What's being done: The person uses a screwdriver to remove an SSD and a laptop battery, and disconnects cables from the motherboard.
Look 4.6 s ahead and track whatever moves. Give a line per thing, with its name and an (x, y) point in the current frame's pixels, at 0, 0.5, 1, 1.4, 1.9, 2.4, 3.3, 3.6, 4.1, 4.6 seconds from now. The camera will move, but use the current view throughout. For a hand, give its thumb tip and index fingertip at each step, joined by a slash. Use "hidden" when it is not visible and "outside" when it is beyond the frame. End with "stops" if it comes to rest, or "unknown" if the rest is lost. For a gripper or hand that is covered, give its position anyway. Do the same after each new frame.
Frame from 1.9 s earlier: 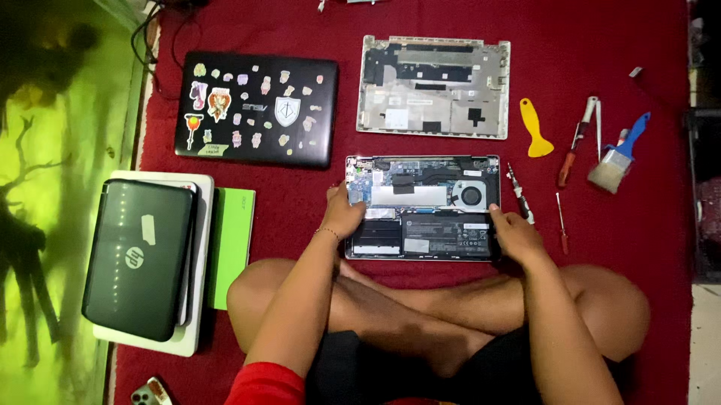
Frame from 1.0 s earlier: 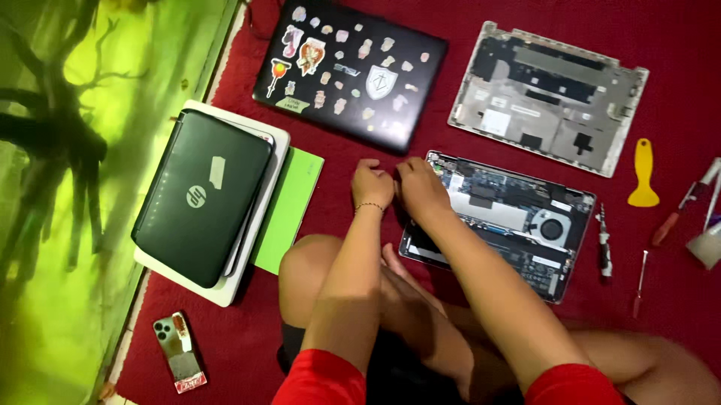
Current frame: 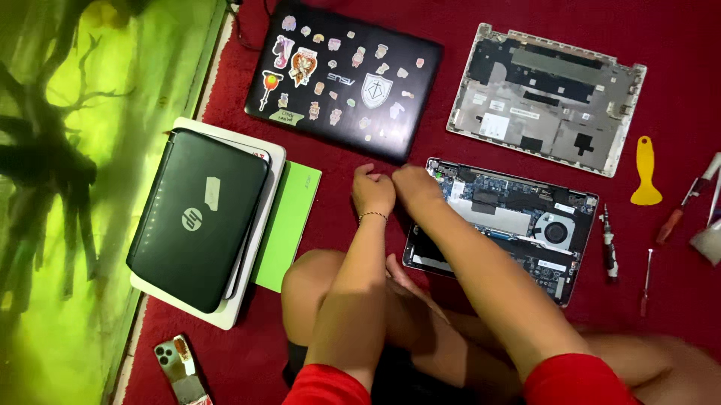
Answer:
black and white screwdriver: (608, 242) (608, 242) (608, 242) (608, 242) (608, 242) (604, 241) (610, 263) (534, 247) (523, 242) (498, 241)
left hand: (380, 178)/(374, 168) (399, 177)/(400, 170) (416, 188)/(414, 181) (416, 186)/(417, 178) (422, 194)/(416, 174) (482, 286)/(478, 247) (477, 279)/(478, 248) (483, 280)/(478, 242) stops
right hand: (403, 183)/(405, 187) (487, 151)/(493, 143) (518, 134)/(521, 131) (545, 127)/(535, 130) (613, 290)/(617, 265) (601, 262)/(613, 253) (590, 261)/(609, 249) (533, 249)/(540, 239) (524, 243)/(530, 237) (501, 236)/(513, 236)

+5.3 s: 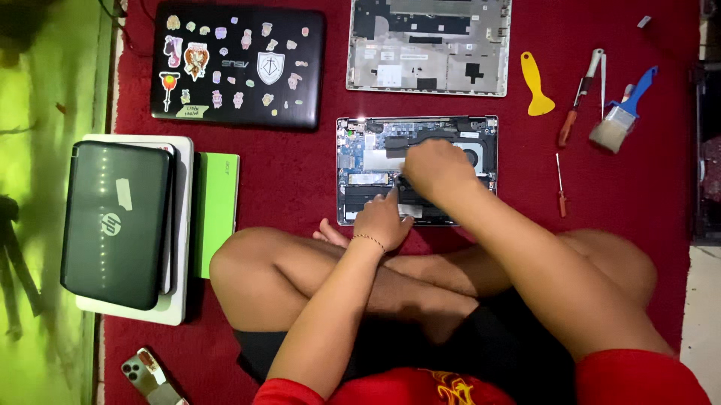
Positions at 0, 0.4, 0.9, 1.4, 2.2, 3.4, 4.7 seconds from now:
black and white screwdriver: (401, 175) (403, 172) hidden hidden (400, 173) (446, 181) (425, 228)
left hand: (410, 220)/(395, 193) (397, 213)/(381, 194) (397, 208)/(391, 188) (389, 202)/(391, 187) (391, 196)/(389, 180) (400, 188)/(402, 185) (396, 202)/(394, 204)
right hand: (415, 167)/(422, 171) (410, 167)/(406, 173) (399, 167)/(393, 156) (403, 166)/(391, 153) (409, 167)/(400, 147) (451, 193)/(458, 179) (427, 237)/(434, 230)

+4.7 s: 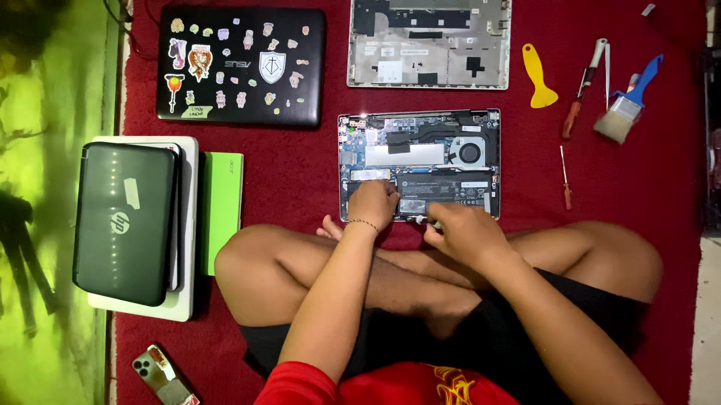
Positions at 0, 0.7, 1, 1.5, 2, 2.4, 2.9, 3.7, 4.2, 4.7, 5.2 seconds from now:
black and white screwdriver: (426, 220) (402, 216) hidden hidden hidden hidden (410, 216) (468, 214) (440, 222) (470, 206) (467, 203)
left hand: (396, 197)/(395, 199) (394, 196)/(395, 200) (390, 199)/(393, 203) (394, 196)/(394, 197) (393, 197)/(396, 198) (393, 189)/(392, 198) (396, 190)/(397, 194) (403, 202)/(403, 202) (397, 202)/(399, 202) (412, 196)/(419, 196) (413, 194)/(419, 193)
right hand: (428, 229)/(435, 223) (414, 219)/(420, 225) (398, 231)/(396, 235) (405, 225)/(388, 202) (413, 220)/(400, 203) (413, 230)/(396, 204) (423, 225)/(419, 210) (469, 220)/(477, 212) (442, 227)/(451, 219) (477, 209)/(486, 199) (474, 204)/(483, 197)

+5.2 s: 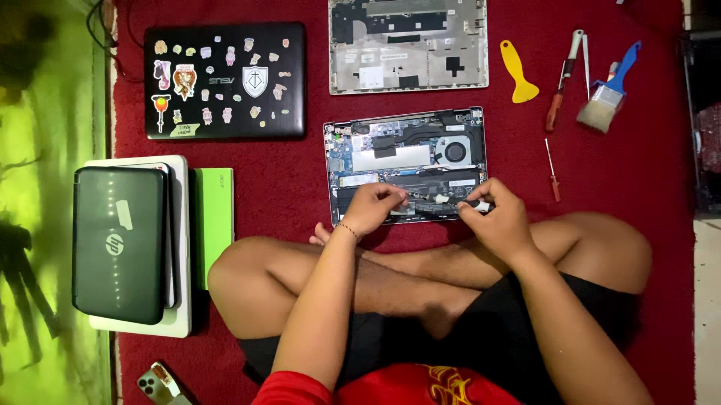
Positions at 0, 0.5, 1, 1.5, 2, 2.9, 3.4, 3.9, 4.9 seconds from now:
black and white screwdriver: (455, 202) (499, 195) (523, 198) (498, 179) (468, 169) (466, 169) (450, 167) (447, 162) (446, 160)
left hand: (402, 196)/(408, 195) (403, 204)/(407, 200) (402, 208)/(403, 209) (410, 213)/(407, 211) (412, 215)/(410, 211) (412, 212)/(410, 210) (413, 213)/(411, 210) (412, 206)/(411, 203) (411, 204)/(409, 204)
right hand: (463, 203)/(471, 195) (511, 207)/(511, 192) (530, 204)/(541, 193) (503, 184)/(507, 176) (469, 171)/(474, 164) (466, 169)/(471, 166) (454, 163)/(472, 167) (451, 166)/(454, 159) (456, 154)/(460, 133)

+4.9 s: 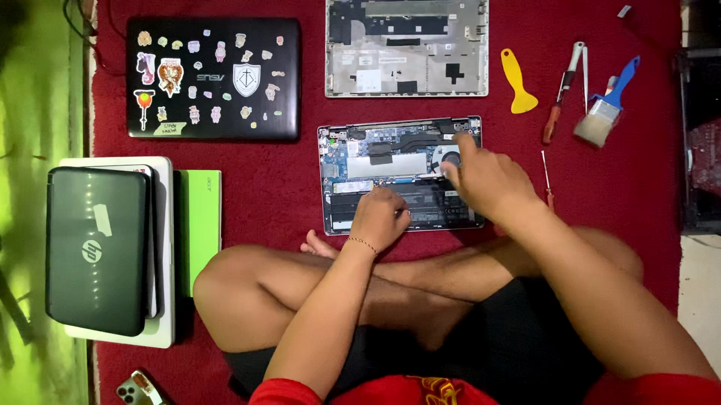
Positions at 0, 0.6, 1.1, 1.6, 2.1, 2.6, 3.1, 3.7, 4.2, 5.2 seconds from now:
black and white screwdriver: (445, 171) (449, 172) (460, 177) (486, 185) (472, 194) (470, 187) (452, 182) (429, 177) (420, 178) (422, 177)
left hand: (406, 213)/(404, 212) (406, 212)/(405, 211) (405, 204)/(404, 203) (401, 195)/(406, 191) (406, 192)/(412, 188) (404, 199)/(407, 198) (408, 212)/(407, 210) stops
right hand: (455, 166)/(460, 143) (458, 170)/(459, 147) (465, 180)/(468, 160) (495, 189)/(501, 180) (484, 195)/(489, 186) (481, 190)/(488, 180) (455, 187)/(464, 180) (433, 180)/(445, 174) (428, 181)/(427, 177) (434, 174)/(420, 151)

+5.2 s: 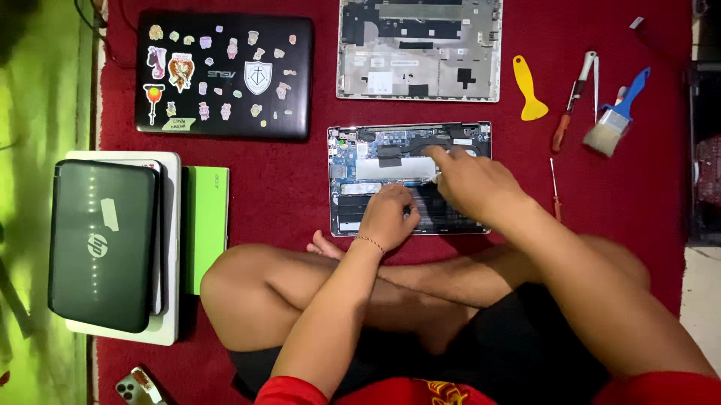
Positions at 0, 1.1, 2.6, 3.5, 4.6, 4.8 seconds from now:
black and white screwdriver: (434, 180) (438, 175) (469, 194) (494, 162) (522, 135) (530, 142)
left hand: (415, 212)/(413, 211) (414, 204)/(413, 206) (409, 188)/(414, 187) (378, 99)/(376, 104) (354, 98)/(353, 93) (353, 97)/(353, 94)
right hand: (446, 178)/(432, 154) (447, 180)/(447, 167) (486, 198)/(485, 187) (503, 165)/(505, 160) (524, 160)/(536, 156) (524, 168)/(534, 167)

